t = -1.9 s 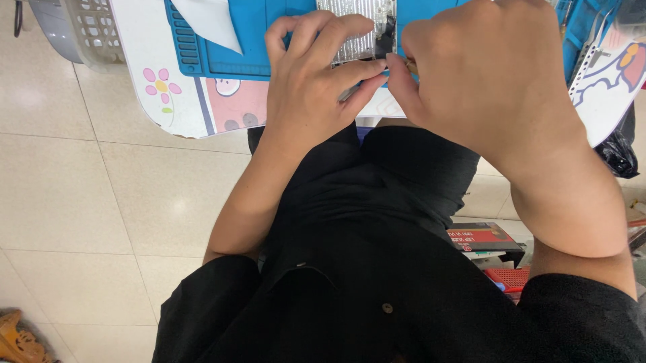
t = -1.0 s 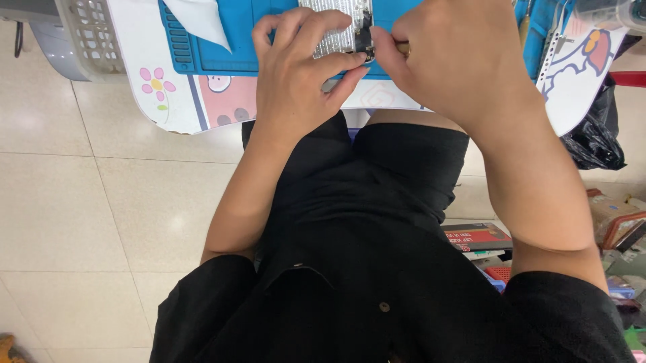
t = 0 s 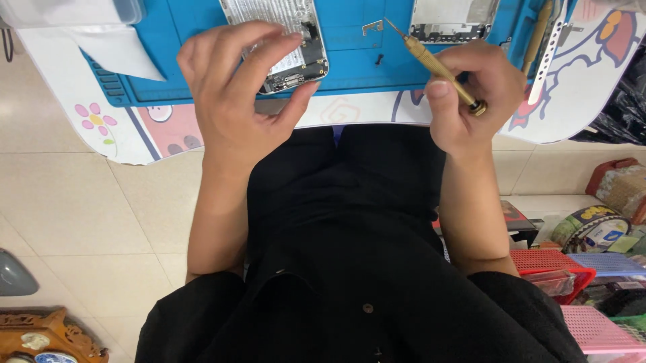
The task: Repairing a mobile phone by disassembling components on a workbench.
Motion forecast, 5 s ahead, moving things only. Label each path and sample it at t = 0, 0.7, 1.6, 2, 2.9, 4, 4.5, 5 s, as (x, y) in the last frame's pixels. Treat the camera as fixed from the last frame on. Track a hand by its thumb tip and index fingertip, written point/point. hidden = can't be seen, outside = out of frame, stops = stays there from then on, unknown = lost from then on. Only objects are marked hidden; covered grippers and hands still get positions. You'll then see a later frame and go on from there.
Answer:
gold precision screwdriver: (437, 67) (464, 53) (407, 57) (410, 60) (446, 59) (439, 70) (440, 72) (428, 94)
right hand: (436, 82)/(447, 66) (464, 58)/(472, 38) (384, 80)/(391, 77) (387, 84)/(387, 79) (444, 79)/(424, 44) (440, 70)/(411, 55) (446, 71)/(417, 54) (439, 102)/(416, 79)

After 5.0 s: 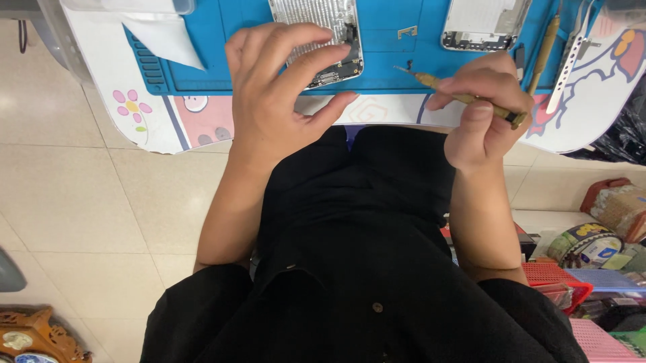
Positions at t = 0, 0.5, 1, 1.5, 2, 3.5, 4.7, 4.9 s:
gold precision screwdriver: (462, 96) (416, 98) (413, 99) (417, 98) (410, 100) (419, 99) stops
left hand: (350, 95)/(341, 50) (352, 103)/(344, 71) (349, 95)/(344, 85) (348, 90)/(341, 88) (347, 89)/(335, 90) (354, 101)/(346, 82) (354, 97)/(340, 95) (353, 95)/(339, 96)
right hand: (476, 103)/(450, 82) (431, 104)/(393, 92) (431, 108)/(392, 94) (438, 106)/(399, 96) (422, 107)/(391, 97) (433, 107)/(401, 97) (436, 104)/(402, 94) (436, 101)/(400, 92)

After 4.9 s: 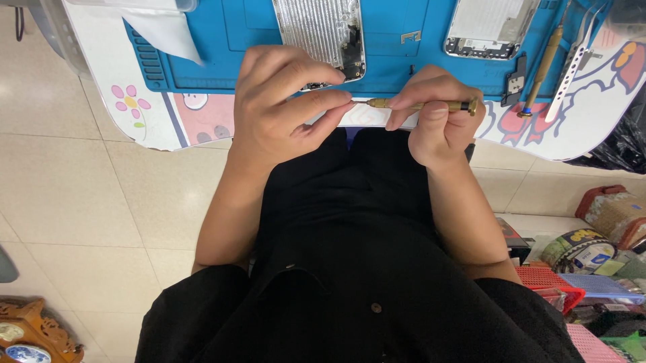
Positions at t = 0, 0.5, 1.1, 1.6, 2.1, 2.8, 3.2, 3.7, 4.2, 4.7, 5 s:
gold precision screwdriver: (416, 105) (416, 103) (430, 93) (401, 80) (389, 73) (386, 76) (382, 79) (370, 89) (382, 86) (361, 94) (366, 85)
left hand: (354, 101)/(341, 102) (353, 112)/(346, 84) (339, 103)/(335, 59) (334, 98)/(333, 56) (337, 97)/(333, 63) (336, 98)/(334, 65) (336, 98)/(334, 65) (337, 96)/(335, 67) (336, 100)/(330, 71) stops
right hand: (437, 111)/(401, 100) (440, 108)/(402, 100) (416, 95)/(418, 78) (379, 85)/(384, 69) (365, 71)/(371, 65) (361, 72)/(368, 67) (356, 74)/(364, 70) (332, 81)/(346, 69) (347, 89)/(432, 47) (363, 88)/(357, 70) (364, 97)/(376, 80)

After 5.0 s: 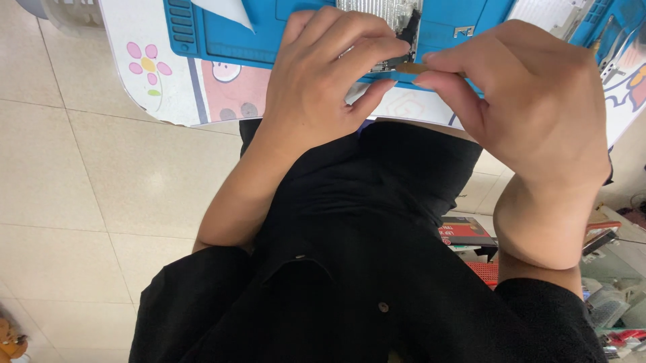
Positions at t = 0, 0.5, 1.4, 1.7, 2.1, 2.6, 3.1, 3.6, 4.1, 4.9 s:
gold precision screwdriver: (436, 71) (440, 70) (442, 67) (439, 80) (443, 79) (464, 81) (553, 70) (553, 68) (542, 77) (529, 66)
left hand: (384, 87)/(394, 55) (384, 87)/(394, 54) (386, 88)/(396, 50) (387, 87)/(399, 51) (386, 86)/(399, 53) (382, 86)/(394, 58) (389, 83)/(404, 56) (391, 77)/(405, 49) (393, 75)/(404, 48) (391, 72)/(402, 45)
right hand: (430, 83)/(450, 66) (415, 81)/(457, 70) (418, 73)/(445, 39) (410, 77)/(439, 69) (415, 78)/(442, 81) (430, 80)/(455, 82) (552, 63)/(563, 70) (556, 71)/(567, 65) (565, 81)/(543, 75) (543, 66)/(526, 59)

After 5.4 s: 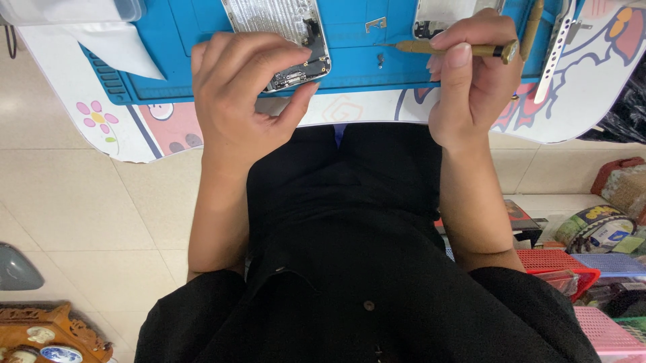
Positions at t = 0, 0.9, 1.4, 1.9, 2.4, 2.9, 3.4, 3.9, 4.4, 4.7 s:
gold precision screwdriver: (452, 48) (448, 49) (398, 78) (368, 74) stops
left hand: (312, 82)/(303, 57) (309, 84)/(299, 59) (306, 89)/(291, 62) (307, 89)/(285, 71) (303, 81)/(289, 71) (302, 80)/(289, 75) (304, 83)/(290, 80) (305, 84)/(290, 86) stops
right hand: (458, 50)/(448, 42) (457, 50)/(450, 40) (406, 83)/(403, 70) (381, 77)/(373, 67) (380, 77)/(373, 68) (386, 77)/(377, 70) (379, 78)/(370, 71) stops

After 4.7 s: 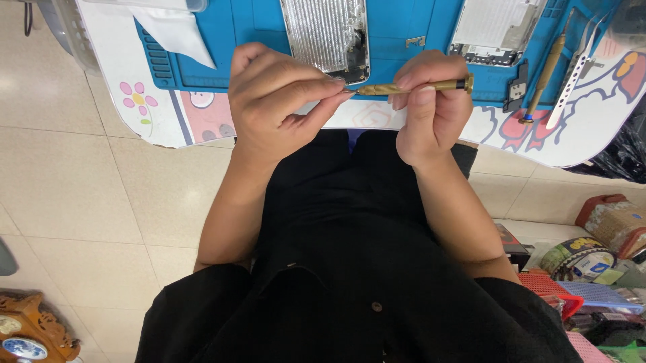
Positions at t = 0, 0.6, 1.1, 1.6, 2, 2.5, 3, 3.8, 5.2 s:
gold precision screwdriver: (410, 88) (412, 87) (386, 99) (382, 100) (380, 102) (376, 103) (363, 94) (352, 103) (449, 73)
left hand: (350, 93)/(335, 89) (351, 99)/(339, 79) (303, 73)/(327, 57) (310, 70)/(324, 57) (313, 70)/(327, 54) (317, 70)/(328, 55) (316, 69)/(324, 54) (308, 75)/(319, 59) (317, 71)/(327, 58)
right hand: (422, 87)/(410, 81) (431, 88)/(416, 80) (386, 104)/(383, 92) (379, 103)/(379, 92) (374, 104)/(374, 93) (363, 99)/(366, 96) (326, 94)/(360, 91) (325, 106)/(340, 74) (461, 96)/(456, 92)

